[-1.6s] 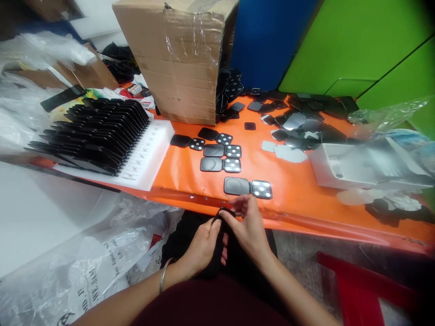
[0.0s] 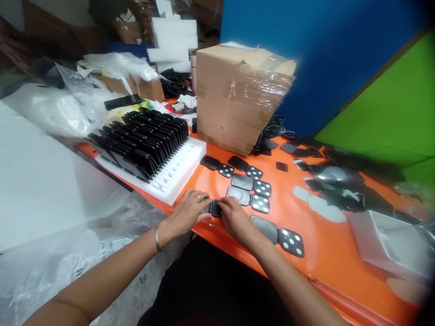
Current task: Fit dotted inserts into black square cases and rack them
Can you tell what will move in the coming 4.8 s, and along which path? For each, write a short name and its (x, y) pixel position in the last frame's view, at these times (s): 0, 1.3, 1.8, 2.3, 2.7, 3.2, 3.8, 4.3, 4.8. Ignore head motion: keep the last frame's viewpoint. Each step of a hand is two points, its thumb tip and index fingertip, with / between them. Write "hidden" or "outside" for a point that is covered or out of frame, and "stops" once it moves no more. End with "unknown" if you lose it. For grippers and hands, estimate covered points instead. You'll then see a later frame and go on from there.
black hinged square case: (213, 209) (214, 207) (213, 210) (223, 260) (228, 272) (234, 274) (238, 257) (222, 280) (238, 282)
left hand: (212, 217)/(215, 202) (212, 212)/(215, 202) (207, 206)/(214, 202) (224, 262)/(228, 261) (239, 273)/(234, 283) (244, 280)/(241, 292) (242, 264)/(242, 274) (220, 281)/(217, 267) (227, 299)/(220, 282)
right hand: (221, 212)/(215, 208) (219, 212)/(219, 203) (236, 211)/(238, 201) (238, 233)/(233, 239) (227, 248)/(234, 244) (233, 247)/(241, 245) (248, 250)/(247, 260) (237, 286)/(234, 287) (226, 295)/(228, 306)

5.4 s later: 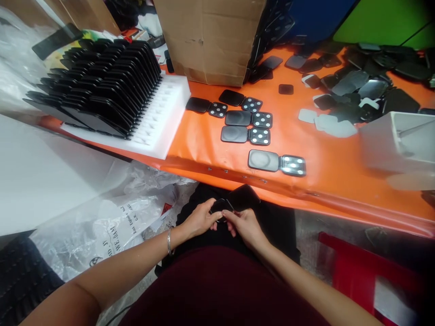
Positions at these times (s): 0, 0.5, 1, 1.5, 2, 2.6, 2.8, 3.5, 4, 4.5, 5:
black hinged square case: (234, 202) (231, 202) (223, 202) (223, 203) (223, 215) (235, 214) (231, 209) (234, 216) (230, 231) (222, 242) (221, 247)
left hand: (224, 213)/(222, 211) (223, 213)/(219, 214) (221, 217)/(219, 213) (216, 201)/(213, 193) (223, 205)/(221, 210) (239, 220)/(244, 221) (236, 209)/(240, 207) (245, 226)/(242, 214) (245, 249)/(236, 250) (243, 253)/(234, 257) (241, 260)/(233, 260)
right hand: (222, 209)/(229, 224) (224, 209)/(224, 226) (215, 209)/(221, 222) (231, 213)/(229, 218) (246, 207)/(236, 208) (246, 198)/(240, 208) (252, 194)/(241, 201) (248, 211)/(245, 197) (242, 230)/(229, 226) (236, 232)/(227, 232) (232, 234)/(228, 239)

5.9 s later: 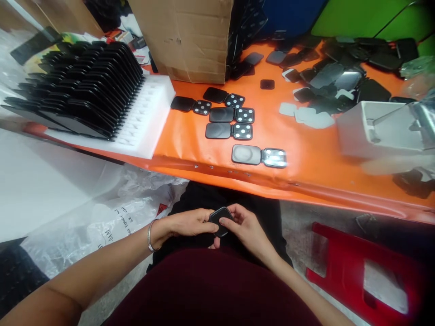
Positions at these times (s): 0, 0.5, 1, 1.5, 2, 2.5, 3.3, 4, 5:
black hinged square case: (217, 222) (221, 212) (221, 214) (214, 213) (182, 182) (177, 152) (122, 29) (132, 44) (146, 47)
left hand: (224, 231)/(219, 245) (231, 225)/(228, 206) (230, 216)/(225, 200) (230, 215)/(228, 198) (180, 188)/(191, 178) (162, 152)/(166, 147) (117, 20)/(117, 9) (126, 34)/(126, 27) (156, 62)/(148, 34)
right hand: (220, 219)/(224, 217) (222, 203)/(223, 202) (218, 199)/(219, 199) (228, 189)/(223, 195) (208, 168)/(204, 177) (201, 155)/(201, 157) (202, 156)/(196, 155) (201, 156)/(195, 155) (200, 157)/(193, 158)

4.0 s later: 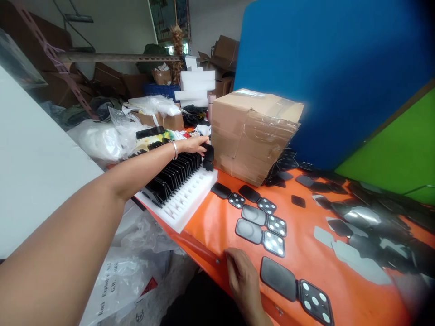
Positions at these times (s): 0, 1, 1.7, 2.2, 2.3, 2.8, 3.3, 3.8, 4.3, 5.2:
black hinged square case: (296, 289) (296, 289) (299, 290) (284, 280) (274, 278) (253, 289) (265, 297) (270, 304) (275, 322) outside
small square insert plate: hidden hidden hidden hidden (350, 254) (344, 289) (342, 294) (349, 303) (300, 310) (302, 321)
left hand: (206, 151)/(208, 146) (216, 164)/(217, 148) (298, 301)/(300, 281) (287, 301)/(284, 274) (281, 296)/(281, 273) (271, 298)/(268, 284) (285, 313)/(279, 286) (286, 301)/(284, 298) (295, 320)/(291, 308) outside/(297, 321)
right hand: (230, 258)/(224, 254) (230, 260)/(223, 257) outside (356, 262)/(351, 247) (352, 258)/(348, 243) (370, 302)/(354, 294) (342, 301)/(360, 308) (365, 314)/(363, 312) (315, 313)/(314, 320) (315, 319)/outside

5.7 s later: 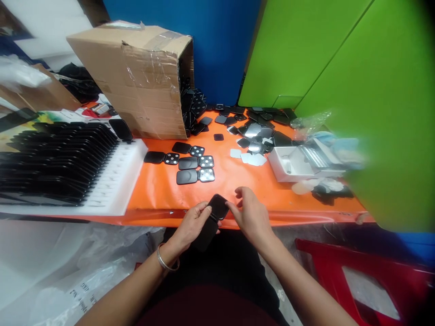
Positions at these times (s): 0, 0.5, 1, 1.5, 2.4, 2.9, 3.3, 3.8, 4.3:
black hinged square case: (211, 221) (215, 226) (215, 230) (213, 222) (85, 127) (109, 127) (111, 129) (115, 130) (121, 135)
small square insert plate: (218, 206) (221, 208) (223, 215) (218, 203) (88, 138) hidden hidden hidden hidden
left hand: (216, 206)/(219, 211) (227, 225)/(224, 213) (225, 229)/(223, 216) (225, 217)/(219, 206) (92, 116)/(95, 110) (113, 120)/(114, 117) (114, 121)/(116, 118) (114, 126)/(116, 125) (130, 126)/(126, 114)
right hand: (228, 203)/(231, 196) (211, 206)/(220, 209) (220, 212)/(220, 213) (214, 205)/(216, 204) (224, 185)/(225, 187) stops

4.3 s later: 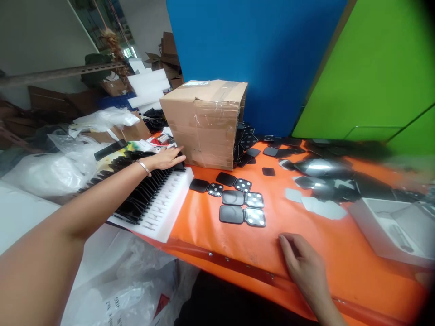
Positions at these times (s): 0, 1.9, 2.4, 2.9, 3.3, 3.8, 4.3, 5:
black hinged square case: (242, 216) (242, 216) (242, 216) (242, 216) (243, 215) (243, 216) (233, 226) (248, 263)
small square insert plate: hidden hidden hidden hidden (314, 204) (320, 207) (328, 242) (331, 240)

